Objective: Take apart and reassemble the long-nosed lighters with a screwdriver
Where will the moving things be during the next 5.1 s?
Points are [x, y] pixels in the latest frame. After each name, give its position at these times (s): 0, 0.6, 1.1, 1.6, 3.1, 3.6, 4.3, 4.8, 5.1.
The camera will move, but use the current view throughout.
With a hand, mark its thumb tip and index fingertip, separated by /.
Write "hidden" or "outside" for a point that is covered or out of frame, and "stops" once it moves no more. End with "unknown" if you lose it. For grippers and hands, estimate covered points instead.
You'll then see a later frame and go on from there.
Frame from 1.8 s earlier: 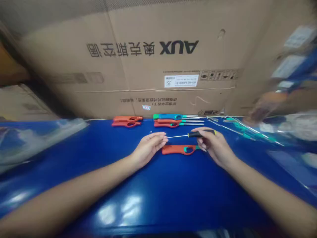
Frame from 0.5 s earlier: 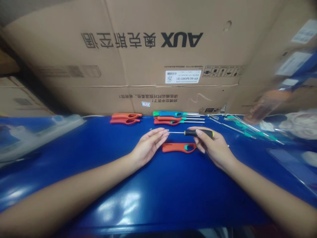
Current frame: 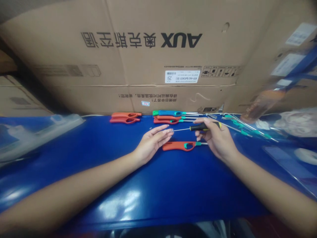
black and yellow screwdriver: [196, 128] [191, 123] [193, 125] [193, 127] [189, 131] [189, 127] [188, 130] stops
left hand: [167, 132]/[168, 126] [173, 145]/[175, 138] [172, 144]/[175, 142] [174, 146]/[176, 144] [173, 148]/[175, 148] [175, 155]/[175, 141] [174, 158]/[178, 145] stops
right hand: [203, 120]/[196, 124] [192, 109]/[195, 116] [196, 110]/[198, 118] [195, 111]/[196, 118] [187, 135]/[184, 118] [184, 133]/[189, 113] [183, 136]/[186, 116] [183, 138]/[185, 117] [181, 139]/[183, 120]

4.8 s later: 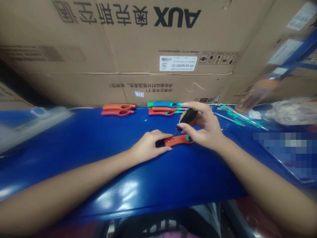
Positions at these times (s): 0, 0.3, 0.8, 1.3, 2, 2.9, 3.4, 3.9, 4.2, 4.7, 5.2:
black and yellow screwdriver: [184, 120] [182, 121] [181, 122] [175, 121] [173, 121] [173, 121] [174, 124] [174, 124] [175, 123] [173, 123] [179, 123]
right hand: [179, 128]/[181, 106] [177, 129]/[179, 109] [176, 130]/[177, 109] [175, 122]/[169, 108] [174, 113]/[163, 105] [173, 111]/[166, 106] [174, 117]/[166, 109] [177, 117]/[165, 108] [175, 117]/[168, 107] [175, 120]/[164, 108] [181, 116]/[171, 112]

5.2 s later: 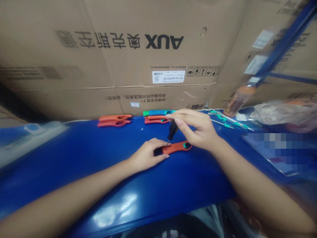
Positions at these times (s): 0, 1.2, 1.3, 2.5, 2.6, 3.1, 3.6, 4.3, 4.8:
black and yellow screwdriver: [172, 131] [165, 133] [166, 132] [168, 132] [170, 131] [170, 133] [214, 112] [209, 122] [207, 122]
orange long-nosed lighter: [178, 147] [176, 147] [176, 148] [177, 148] [178, 148] [175, 148] [176, 148] [162, 109] [162, 109]
left hand: [169, 156]/[172, 146] [168, 156]/[172, 146] [168, 156]/[172, 146] [168, 156]/[173, 146] [168, 156]/[173, 146] [169, 155]/[172, 148] [165, 155]/[169, 146] [154, 112]/[156, 112] [155, 109]/[156, 110]
right hand: [174, 125]/[165, 122] [167, 128]/[155, 118] [165, 130]/[158, 122] [170, 129]/[157, 122] [168, 130]/[161, 124] [163, 137]/[159, 127] [210, 113]/[219, 112] [212, 130]/[207, 121] [207, 128]/[205, 117]

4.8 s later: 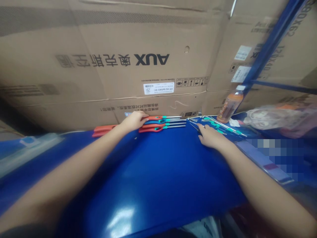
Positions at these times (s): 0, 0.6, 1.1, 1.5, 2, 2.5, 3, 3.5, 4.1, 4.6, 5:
black and yellow screwdriver: [199, 130] hidden hidden hidden [193, 136] stops
orange lighter casing half: [106, 128] [109, 128] [111, 128] [117, 128] [162, 153] [166, 149] [161, 153] stops
orange lighter casing half: [106, 130] [109, 130] [111, 129] [116, 131] [162, 156] [166, 143] [164, 149] [165, 146] [157, 143] stops
metal lighter nozzle with white wire: hidden hidden hidden hidden hidden hidden hidden [209, 128] [190, 134] [181, 145] [180, 147]
left hand: [148, 119]/[149, 119] [133, 122]/[136, 122] [119, 133]/[115, 131] [126, 134]/[124, 131] [164, 160]/[166, 146] [160, 154]/[162, 140] [163, 153]/[164, 143] [161, 159]/[169, 151] [158, 152]/[162, 145] [158, 139]/[157, 139] [161, 139]/[163, 140]
right hand: [199, 135]/[197, 124] [185, 139]/[179, 129] [181, 141]/[175, 134] [178, 143]/[172, 134] [171, 156]/[173, 157] [179, 138]/[182, 141] [175, 148]/[184, 149] [208, 128]/[207, 128] [190, 133]/[189, 136] [181, 148]/[183, 146] [181, 151]/[183, 148]

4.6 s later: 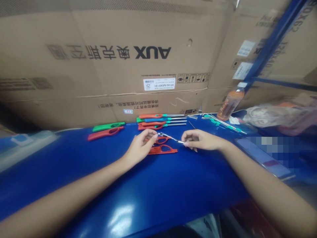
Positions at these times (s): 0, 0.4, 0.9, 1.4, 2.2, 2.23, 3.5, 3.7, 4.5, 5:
metal lighter nozzle with white wire: [182, 142] [182, 144] [181, 143] [177, 147] [178, 150] stops
left hand: [159, 136]/[158, 136] [162, 136]/[164, 137] [165, 146]/[164, 139] [163, 144]/[164, 140] [158, 148]/[164, 149] stops
right hand: [183, 145]/[184, 143] [183, 148]/[184, 145] [181, 146]/[177, 142] [180, 147]/[172, 147] [180, 149]/[176, 149] [180, 149]/[177, 149] [181, 148]/[179, 151] [181, 149]/[179, 149] [176, 148]/[173, 149] [179, 150]/[179, 151]

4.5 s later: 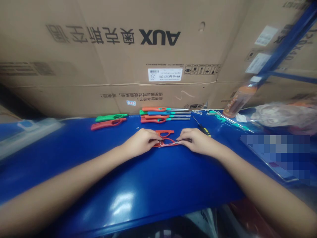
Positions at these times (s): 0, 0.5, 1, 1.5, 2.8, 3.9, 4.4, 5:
right hand: [179, 142]/[175, 143] [181, 145]/[181, 146] [186, 146]/[186, 150] [186, 147]/[179, 147] [182, 144]/[178, 147] [186, 148]/[186, 151] [179, 147]/[184, 151] [171, 148]/[173, 146]

